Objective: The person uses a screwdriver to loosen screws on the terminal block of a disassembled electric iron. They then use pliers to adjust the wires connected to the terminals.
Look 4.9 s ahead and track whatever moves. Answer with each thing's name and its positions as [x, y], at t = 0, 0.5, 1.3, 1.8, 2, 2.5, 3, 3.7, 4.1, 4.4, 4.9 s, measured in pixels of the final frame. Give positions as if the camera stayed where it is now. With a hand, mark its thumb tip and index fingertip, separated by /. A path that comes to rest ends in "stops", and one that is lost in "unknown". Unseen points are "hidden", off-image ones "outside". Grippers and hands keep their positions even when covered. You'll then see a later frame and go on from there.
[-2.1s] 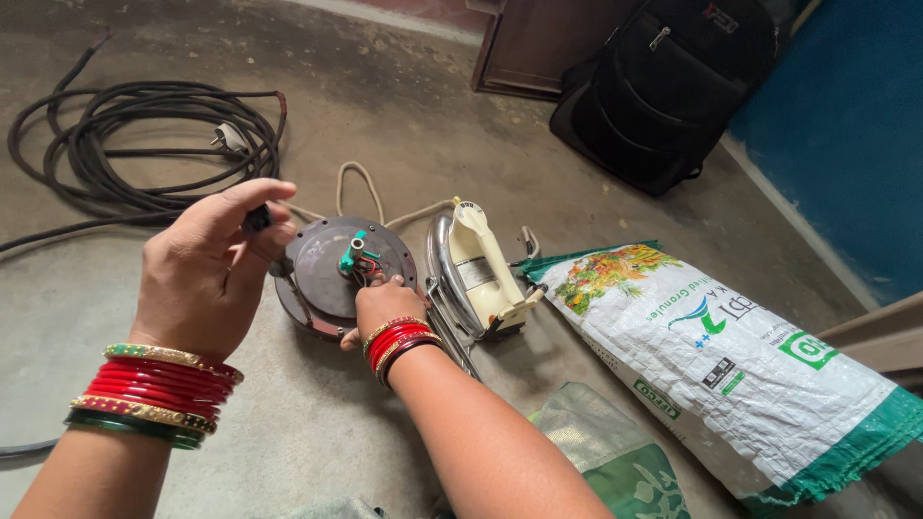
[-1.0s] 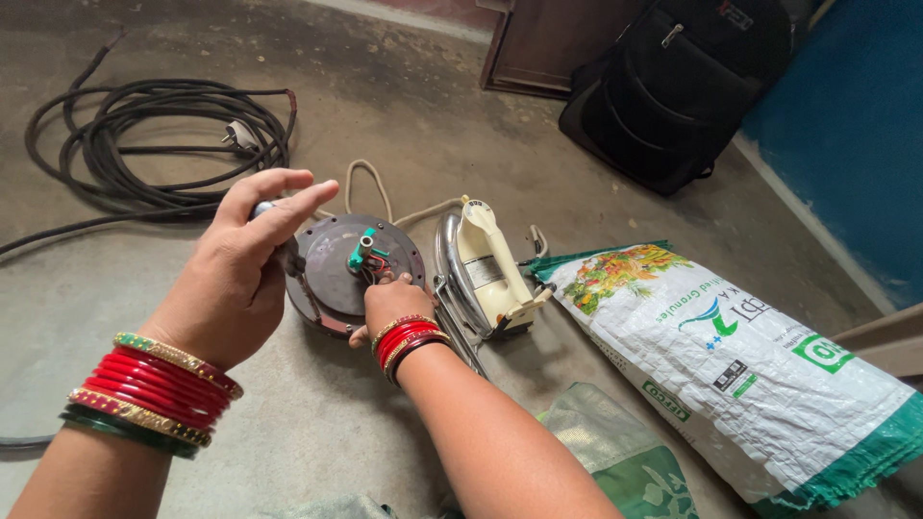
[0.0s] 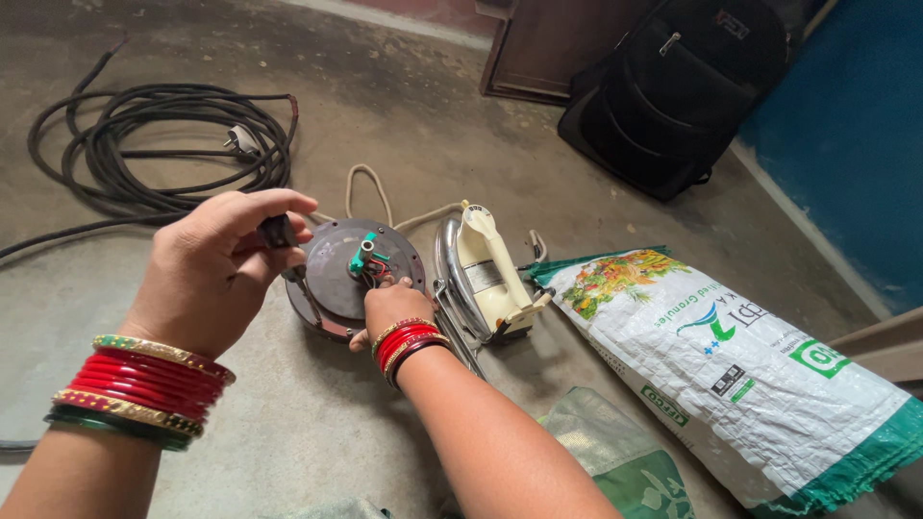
black-handled screwdriver: [291, 268] [295, 269] [287, 264] [280, 256] [282, 259] [305, 272] [300, 274] [290, 276] [297, 280] [291, 272] [276, 281]
left hand: [297, 253]/[307, 201] [286, 257]/[312, 180] [272, 250]/[298, 183] [268, 231]/[270, 162] [285, 235]/[290, 184] [292, 251]/[327, 186] [328, 263]/[333, 199] [311, 256]/[302, 202] [295, 264]/[328, 210] [315, 259]/[310, 188] [253, 275]/[307, 194]

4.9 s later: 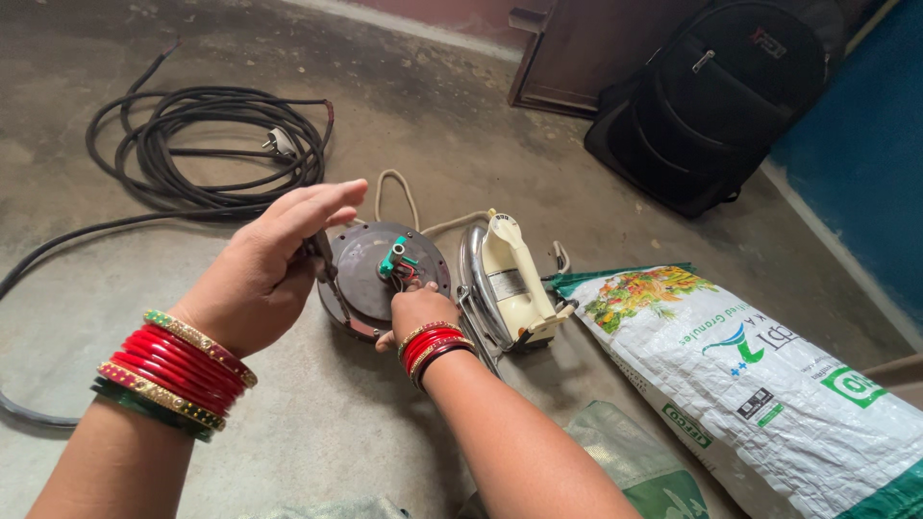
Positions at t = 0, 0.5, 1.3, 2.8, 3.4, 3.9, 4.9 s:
black-handled screwdriver: [326, 268] [339, 265] [334, 262] [344, 247] [351, 247] [341, 246] [342, 254]
left hand: [304, 262]/[360, 187] [342, 255]/[367, 195] [325, 256]/[362, 192] [343, 221]/[362, 181] [357, 227]/[372, 163] [357, 219]/[361, 162] [352, 239]/[372, 177]
right hand: [380, 354]/[409, 312] [381, 352]/[412, 308] [379, 352]/[409, 309] [381, 340]/[416, 293] stops

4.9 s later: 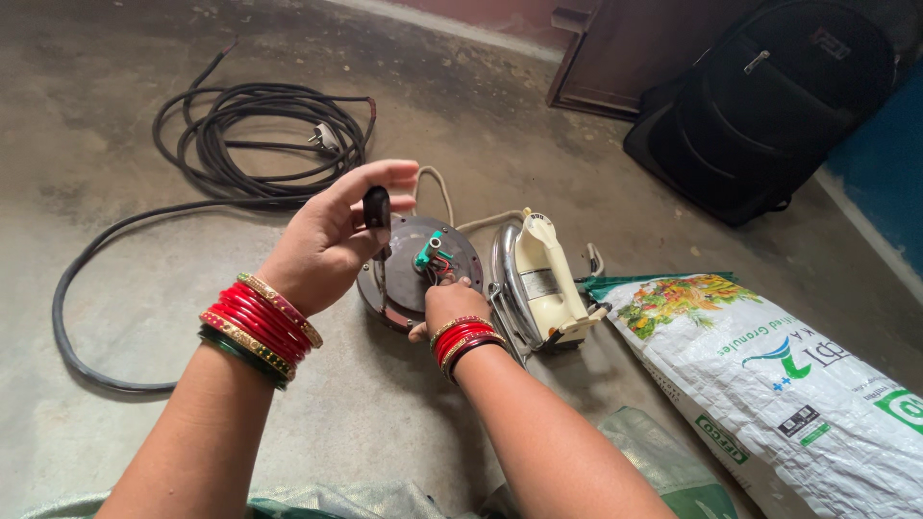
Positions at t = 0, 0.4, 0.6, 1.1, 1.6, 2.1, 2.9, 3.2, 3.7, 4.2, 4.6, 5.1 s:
black-handled screwdriver: [381, 249] [364, 231] [370, 235] [375, 238] [380, 236] [359, 253] [360, 257] [358, 257] [359, 259] [354, 248] [359, 234] [420, 263]
small metal screw: hidden hidden hidden hidden [389, 307] [389, 307] [386, 299] [407, 283] [480, 344] [492, 354] hidden hidden
left hand: [391, 235]/[412, 174] [394, 210]/[375, 152] [362, 238]/[391, 147] [407, 217]/[388, 169] [394, 215]/[385, 170] [376, 234]/[357, 197] [378, 244]/[359, 207] [377, 243]/[357, 205] [371, 242]/[359, 208] [367, 222]/[350, 188] [366, 201]/[338, 169] [422, 254]/[421, 215]
right hand: [412, 341]/[445, 296] [412, 341]/[444, 303] [414, 341]/[444, 304] [413, 341]/[445, 300] [412, 340]/[453, 287] [431, 310]/[461, 274] [385, 305]/[388, 294] [410, 286]/[412, 281] [484, 338]/[486, 329] [499, 359]/[492, 342] [480, 339]/[481, 317] [416, 278]/[423, 256]

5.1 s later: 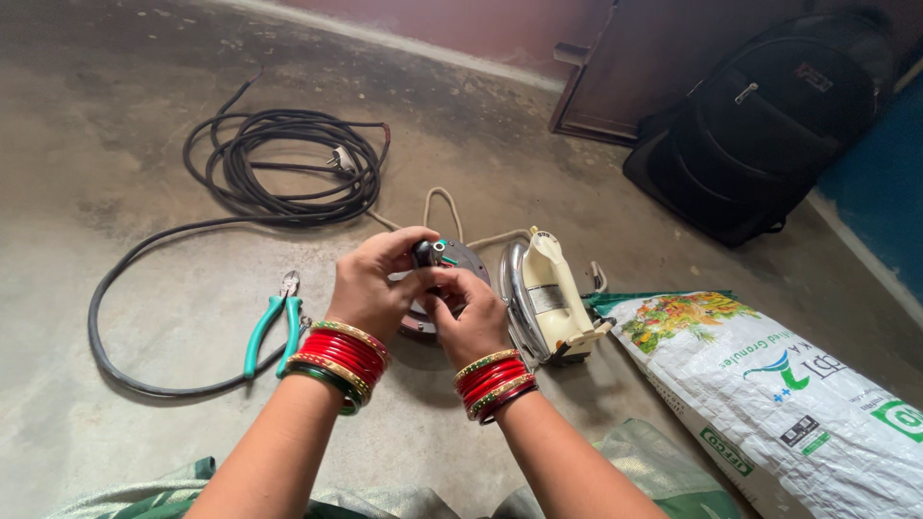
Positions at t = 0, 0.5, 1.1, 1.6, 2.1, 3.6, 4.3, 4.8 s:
black-handled screwdriver: [430, 281] [432, 308] [387, 271] [383, 268] [388, 271] [384, 261] [440, 257] [440, 251]
left hand: [432, 273]/[432, 237] [429, 290]/[432, 256] [385, 241]/[373, 216] [383, 232]/[362, 208] [395, 241]/[377, 212] [409, 256]/[367, 170] [411, 304]/[404, 274] [407, 331]/[392, 301]
right hand: [425, 296]/[432, 275] [422, 316]/[439, 286] [438, 381]/[441, 311] [458, 370]/[439, 315] [458, 370]/[439, 314] [451, 378]/[440, 317] [421, 219]/[432, 195] [441, 215]/[432, 187]

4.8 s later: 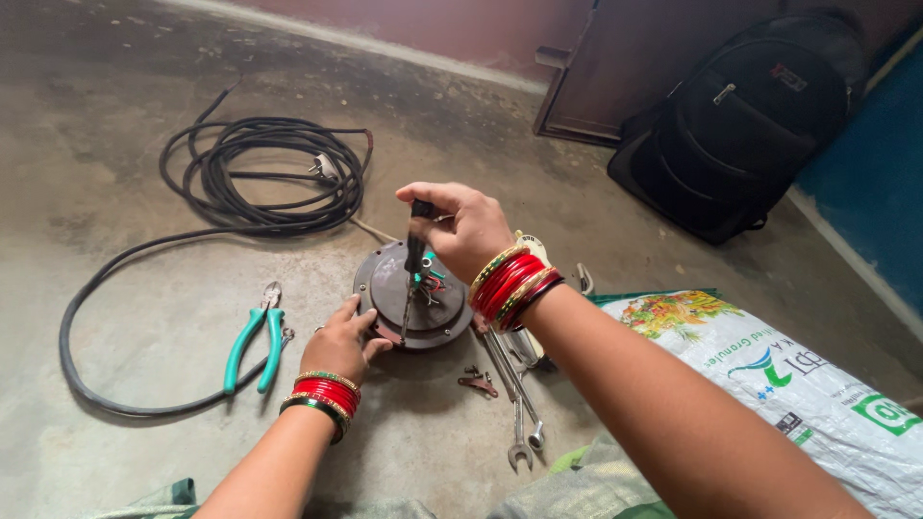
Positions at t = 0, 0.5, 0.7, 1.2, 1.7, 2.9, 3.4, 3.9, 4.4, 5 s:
black-handled screwdriver: [414, 262] [414, 266] [422, 272] [418, 275] [426, 272] [450, 273] [442, 271] [449, 272] stops
right hand: [413, 224]/[403, 196] [413, 224]/[405, 197] [410, 232]/[419, 211] [403, 237]/[417, 221] [426, 220]/[430, 190] [462, 238]/[483, 215] [457, 239]/[471, 214] [463, 236]/[481, 211] [472, 233]/[482, 207] [463, 232]/[485, 206]

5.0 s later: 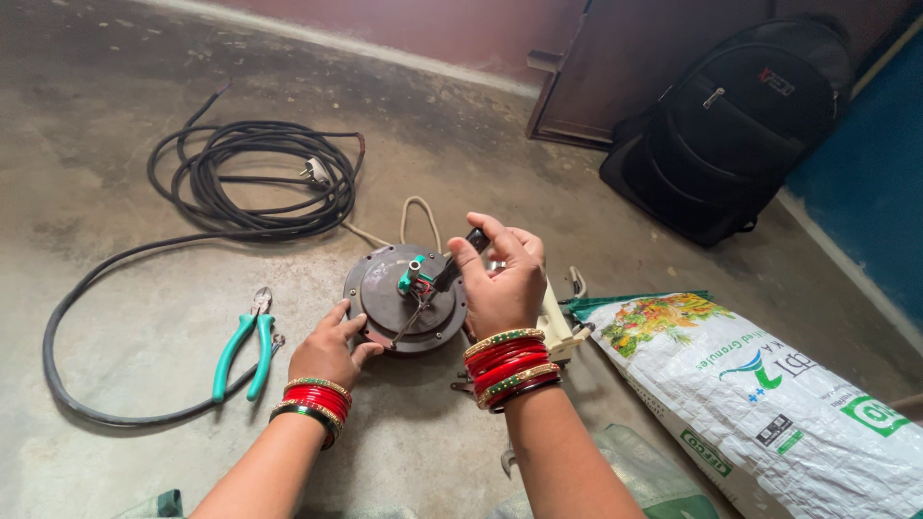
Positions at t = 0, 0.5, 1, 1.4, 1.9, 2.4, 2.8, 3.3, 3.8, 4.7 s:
right hand: [455, 243]/[476, 216] [453, 242]/[466, 212] [461, 246]/[471, 211] [463, 243]/[479, 214] [451, 243]/[473, 221] [452, 241]/[470, 217] [449, 246]/[474, 217] [458, 246]/[475, 221] [445, 245]/[468, 224] [439, 252]/[468, 219]

